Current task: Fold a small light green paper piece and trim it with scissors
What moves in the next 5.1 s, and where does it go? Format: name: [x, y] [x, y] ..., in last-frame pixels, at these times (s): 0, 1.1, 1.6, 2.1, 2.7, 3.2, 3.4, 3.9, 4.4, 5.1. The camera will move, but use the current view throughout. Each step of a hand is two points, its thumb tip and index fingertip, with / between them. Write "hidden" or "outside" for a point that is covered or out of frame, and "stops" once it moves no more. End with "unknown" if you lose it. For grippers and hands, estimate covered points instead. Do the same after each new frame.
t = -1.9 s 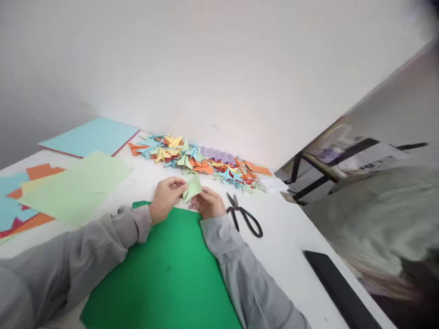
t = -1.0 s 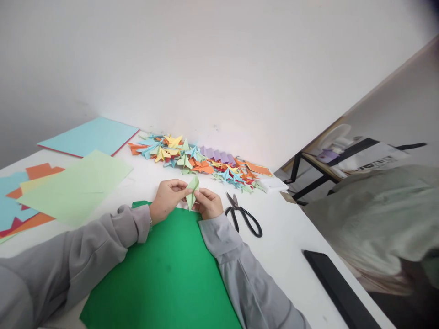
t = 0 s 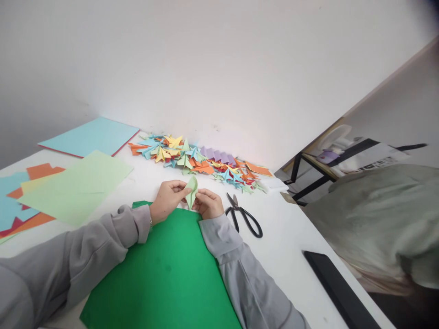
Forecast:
left hand: [195, 190]/[194, 188] [197, 193]/[195, 192] [192, 192]/[194, 185] [186, 192]/[192, 191] [187, 187]/[191, 186] [189, 189]/[186, 190] [188, 188]/[186, 190] [191, 186]/[190, 185] stops

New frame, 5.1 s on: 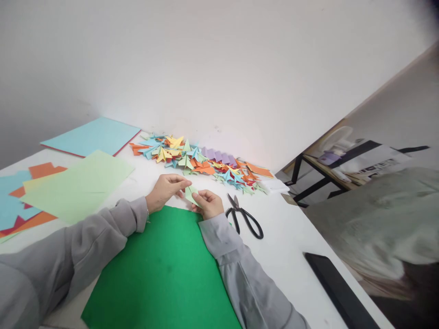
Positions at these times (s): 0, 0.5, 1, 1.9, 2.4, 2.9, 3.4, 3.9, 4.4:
small light green folded paper: [191, 195] [189, 194] [188, 194] [184, 190] [184, 189] [183, 191] [183, 195] [181, 191] [189, 193]
left hand: [190, 184]/[189, 183] [188, 180]/[186, 189] [195, 193]/[193, 191] [192, 188]/[189, 185] [192, 192]/[190, 191] [194, 192]/[191, 187] [192, 195]/[191, 190] [191, 189]/[188, 183] [191, 188]/[190, 182]
right hand: [192, 193]/[195, 195] [189, 195]/[193, 197] [190, 194]/[194, 197] [185, 197]/[188, 207] [184, 200]/[188, 208] [185, 199]/[187, 212] [187, 197]/[186, 213] [185, 198]/[187, 210] [196, 192]/[194, 195]

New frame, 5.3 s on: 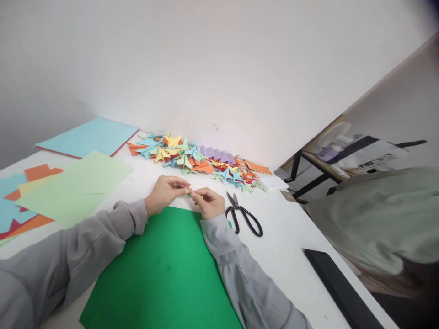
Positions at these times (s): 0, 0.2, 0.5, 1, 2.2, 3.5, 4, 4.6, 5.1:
small light green folded paper: [189, 193] [189, 194] [190, 192] [189, 195] [189, 189] [201, 197] [202, 196] [202, 195] [204, 193]
left hand: [192, 192]/[190, 186] [192, 191]/[189, 186] [190, 189]/[188, 184] [193, 191]/[191, 186] [191, 190]/[190, 176] [195, 199]/[195, 188] [195, 198]/[195, 187] [194, 195]/[196, 186] [194, 193]/[195, 193]
right hand: [191, 193]/[193, 193] [191, 193]/[194, 195] [191, 193]/[194, 190] [193, 193]/[195, 196] [187, 195]/[193, 201] [195, 190]/[195, 193] [195, 191]/[196, 193] [200, 188]/[201, 189] [197, 190]/[198, 188]

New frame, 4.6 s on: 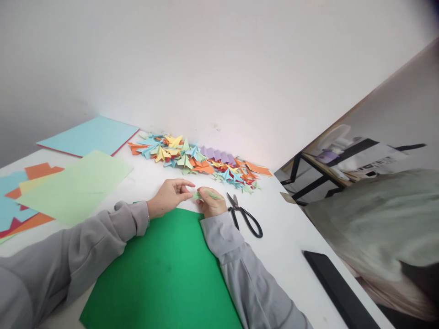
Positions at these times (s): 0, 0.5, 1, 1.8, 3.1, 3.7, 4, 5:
small light green folded paper: [202, 196] [204, 193] [201, 191] [195, 191] [186, 207] [188, 198] [193, 191] [192, 192]
left hand: [194, 196]/[196, 187] [194, 193]/[195, 193] [191, 190]/[192, 190] [192, 193]/[194, 191] [191, 185]/[189, 194] [190, 184]/[187, 188] [189, 182]/[186, 185] [193, 188]/[192, 187]
right hand: [200, 188]/[201, 190] [198, 190]/[198, 188] [194, 196]/[197, 185] [195, 193]/[193, 192] [186, 198]/[189, 204] [189, 195]/[189, 198] [192, 193]/[193, 195] [194, 193]/[197, 188]

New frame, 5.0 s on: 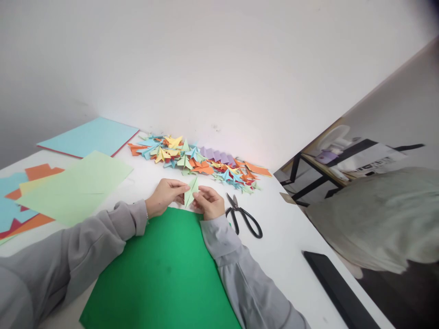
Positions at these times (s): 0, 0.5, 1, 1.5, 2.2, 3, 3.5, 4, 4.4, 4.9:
small light green folded paper: [191, 193] [192, 196] [192, 193] [193, 191] [194, 196] [197, 201] [198, 201] [197, 202] [195, 193] [194, 194]
left hand: [192, 188]/[192, 188] [192, 188]/[192, 188] [192, 192]/[191, 183] [195, 198]/[193, 186] [197, 201]/[192, 201] [197, 200]/[192, 207] [198, 201]/[197, 205] [198, 202]/[194, 211] [195, 193]/[191, 202] [197, 203]/[195, 209]
right hand: [194, 193]/[197, 188] [200, 190]/[198, 191] [194, 192]/[196, 193] [195, 191]/[198, 193] [195, 190]/[197, 195] [193, 192]/[198, 199] [200, 187]/[203, 198] [196, 190]/[200, 199] [196, 189]/[196, 204] [193, 192]/[194, 209]

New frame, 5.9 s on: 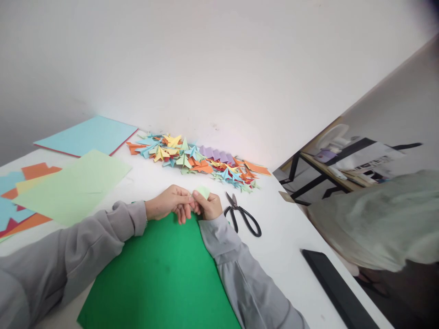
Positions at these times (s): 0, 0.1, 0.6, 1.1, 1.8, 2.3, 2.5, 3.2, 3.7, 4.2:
small light green folded paper: [201, 194] [202, 197] [198, 199] [200, 197] [202, 194] [200, 193] [200, 193] [194, 194] [194, 199] [196, 201]
left hand: [198, 200]/[195, 208] [199, 203]/[195, 211] [199, 206]/[195, 213] [197, 194]/[194, 211] [196, 200]/[192, 207] [198, 200]/[196, 210] [198, 202]/[196, 210] [198, 200]/[195, 208] [200, 197]/[185, 208] [198, 200]/[193, 212]
right hand: [194, 190]/[195, 205] [192, 192]/[194, 205] [198, 187]/[195, 203] [203, 184]/[197, 202] [193, 190]/[197, 209] [195, 191]/[195, 209] [194, 192]/[195, 209] [197, 189]/[199, 212] [199, 188]/[203, 210] [196, 190]/[193, 203]

